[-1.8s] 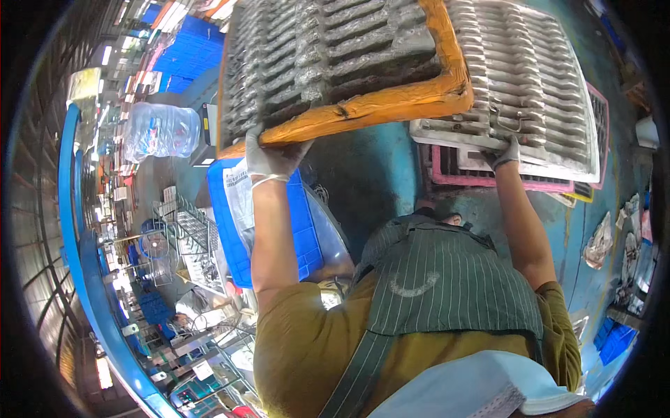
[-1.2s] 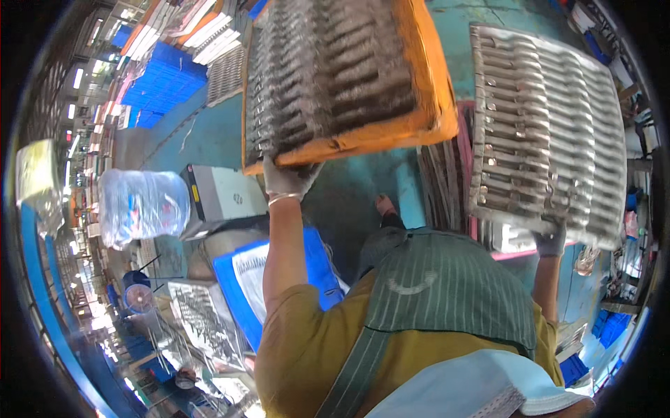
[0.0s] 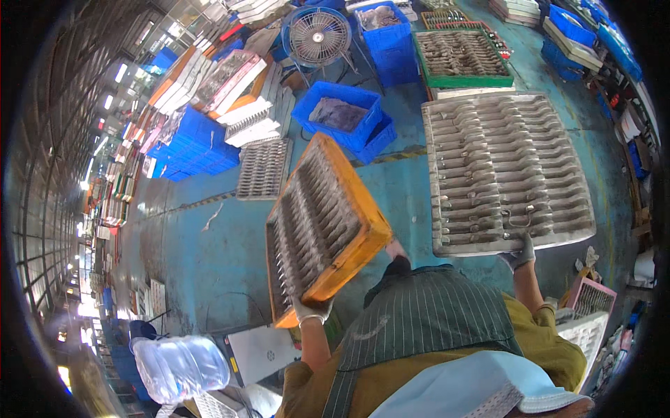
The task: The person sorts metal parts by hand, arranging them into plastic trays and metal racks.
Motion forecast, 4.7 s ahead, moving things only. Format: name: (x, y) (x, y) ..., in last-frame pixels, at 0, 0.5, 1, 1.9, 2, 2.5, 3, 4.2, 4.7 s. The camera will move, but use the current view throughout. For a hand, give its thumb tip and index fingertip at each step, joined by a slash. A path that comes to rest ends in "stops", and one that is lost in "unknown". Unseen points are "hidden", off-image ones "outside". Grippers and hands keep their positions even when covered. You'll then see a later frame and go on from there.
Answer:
orange-rimmed slotted tray: (319, 230) (329, 165) (340, 117) (317, 161) (315, 181) (301, 321) (359, 415) (387, 409) (394, 405)
grey foam tray of metal parts: (505, 172) (483, 99) (464, 66) hidden hidden hidden hidden hidden hidden
few metal handles: hidden hidden hidden hidden hidden (307, 365) outside (354, 416) outside
left hand: (293, 293)/(311, 284) (305, 217)/(319, 214) (334, 158)/(343, 160) (358, 180)/(349, 206) (355, 196)/(349, 224) (365, 302)/(373, 326) (410, 369)/(421, 372) (423, 356)/(423, 357) (418, 354)/(422, 355)
right hand: (524, 232)/(514, 233) (500, 140)/(493, 145) (486, 85)/(482, 90) (302, 174)/(292, 176) (293, 213)/(280, 217) (299, 362)/(291, 369) outside outside outside

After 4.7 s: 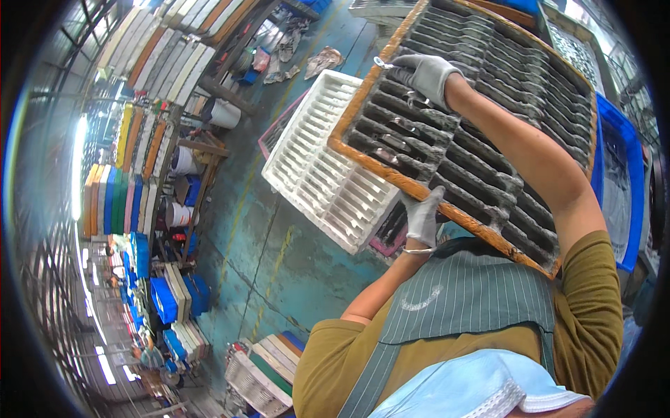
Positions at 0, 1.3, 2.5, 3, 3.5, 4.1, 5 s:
orange-rimmed slotted tray: (476, 125) (261, 268) (320, 178) (326, 184) stops
white foam slotted tray: (330, 162) (349, 161) (471, 135) (461, 127) (461, 71) outside outside
left hand: (434, 188)/(432, 183) (271, 338)/(280, 326) (321, 229)/(331, 223) (361, 203)/(375, 203) (402, 128)/(410, 126) (374, 18)/(382, 23) outside
right hand: (396, 72)/(395, 64) (401, 164)/(406, 174) (531, 190)/(520, 182) (526, 166)/(520, 159) (517, 119)/(523, 113) (521, 176)/(524, 171) (518, 117)/(518, 116)

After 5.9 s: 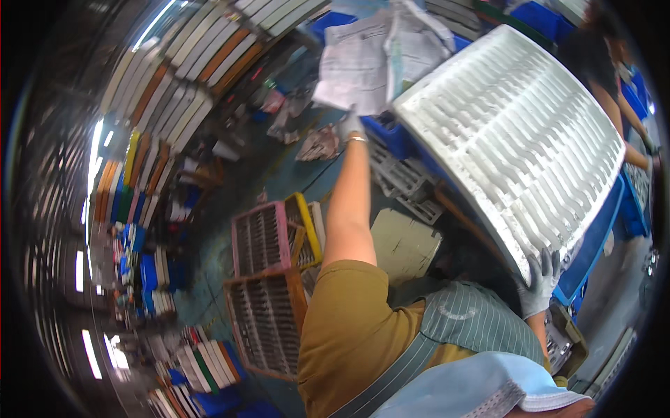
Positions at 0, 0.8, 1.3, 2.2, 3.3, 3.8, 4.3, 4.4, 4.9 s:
white foam slotted tray: (513, 146) (601, 205) (593, 230) (593, 230) (560, 149) (524, 126) (501, 115) stops
newspaper sheet with colourful map: (382, 57) (522, 91) (587, 320) (513, 374) (527, 370) stops
left hand: (347, 110)/(346, 124) (578, 187)/(579, 169) (527, 385)/(530, 379) (524, 337)/(542, 339) (550, 242)/(561, 219) (503, 206)/(521, 182) (523, 176)/(531, 155) (554, 193)/(562, 178) (611, 294)/(611, 285)
right hand: (516, 277)/(530, 256) (558, 277)/(581, 236) (518, 378)/(534, 376) (476, 407)/(488, 417) (538, 338)/(546, 331) (609, 320)/(608, 321) (627, 290)/(624, 288) (626, 286)/(623, 286) (621, 290)/(621, 283)

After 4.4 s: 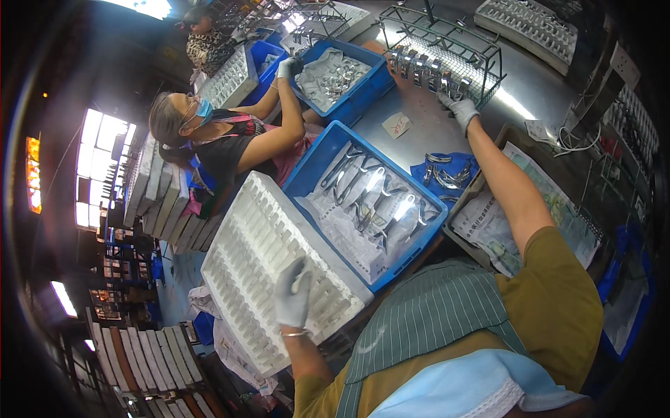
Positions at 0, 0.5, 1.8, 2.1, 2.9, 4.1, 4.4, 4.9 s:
bunch of chrome handles: (454, 86) (437, 122) (295, 248) (305, 299) (318, 310) (284, 285) (286, 281) (292, 282)
bunch of chrome handles: (414, 67) (414, 67) (447, 69) (453, 73) (445, 98) (460, 85) (402, 113) (328, 238)
left hand: (315, 276)/(306, 261) (423, 173)/(420, 162) (316, 252)/(308, 240) (315, 293)/(319, 289) (322, 315)/(310, 308) (291, 282)/(292, 280) (294, 270)/(297, 270) (300, 274)/(295, 282)
right hand: (437, 97)/(439, 97) (424, 141)/(422, 134) (419, 84)/(414, 79) (456, 97)/(449, 79) (440, 119)/(435, 113) (451, 83)/(446, 86) (398, 124)/(396, 115) (337, 255)/(330, 236)

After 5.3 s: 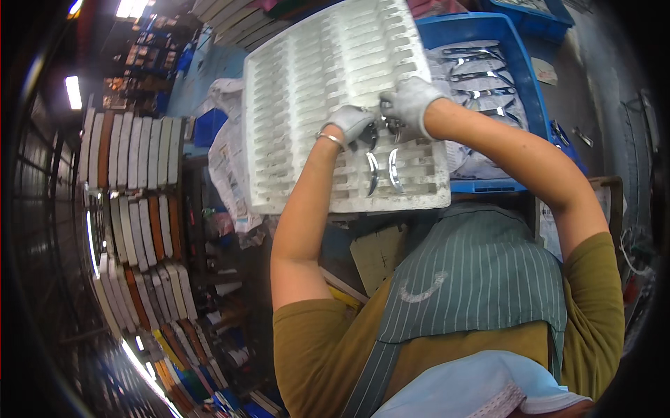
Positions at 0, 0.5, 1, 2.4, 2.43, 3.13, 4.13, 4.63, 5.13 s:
green wire rack: (643, 129) (643, 129) (652, 194) hidden hidden hidden (643, 234) (642, 240) (640, 246)
bunch of chrome handles: (366, 134) (404, 128) stops
bunch of chrome handles: (393, 120) (369, 149) hidden hidden hidden hidden hidden hidden hidden
small chrome fittings: hidden hidden hidden (639, 155) (631, 171) hidden hidden hidden hidden
left hand: (377, 115)/(369, 130) (360, 109)/(346, 119) (640, 149)/(634, 149) (646, 162)/(642, 149) (639, 178)/(635, 166) (619, 271)/(628, 264) (604, 277)/(610, 261) (601, 284)/(606, 266) (598, 289)/(603, 273)
right hand: (407, 121)/(388, 116) (545, 145)/(543, 126) unknown

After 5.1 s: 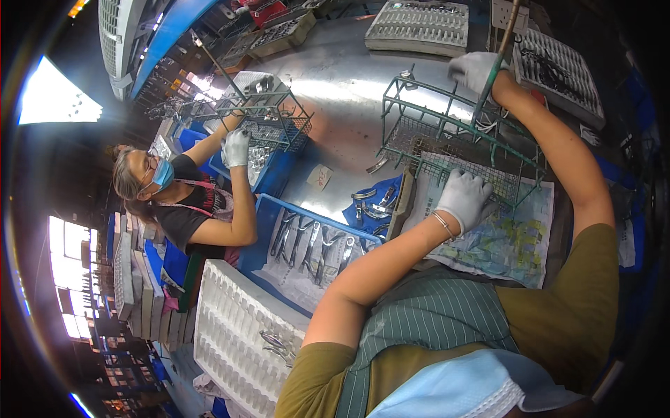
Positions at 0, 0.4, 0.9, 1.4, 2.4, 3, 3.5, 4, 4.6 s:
green wire rack: (461, 141) (467, 143) (470, 142) (487, 125) hidden hidden hidden hidden hidden
bunch of chrome handles: (277, 347) (277, 347) (277, 347) (277, 347) (277, 347) (272, 344) (271, 329) (267, 389) (288, 390)
bunch of chrome handles: (375, 205) (375, 205) (375, 205) (368, 206) (359, 208) (315, 208) (231, 356) (266, 405) (262, 399)
small chrome fittings: (476, 54) (441, 53) (427, 60) hidden hidden hidden hidden hidden hidden
left hand: (494, 207)/(483, 194) (501, 213)/(489, 199) (504, 214)/(492, 201) (487, 233)/(487, 210) (341, 337)/(328, 323) (277, 344)/(269, 344) (276, 328)/(274, 331) (276, 390)/(269, 388) (283, 386)/(280, 383)
right hand: (454, 79)/(452, 66) (431, 59)/(435, 60) (428, 69)/(426, 61) (542, 164)/(539, 165) (387, 205)/(385, 200) (340, 196)/(332, 185) (237, 324)/(239, 321) (269, 384)/(276, 381) (277, 383)/(272, 365)

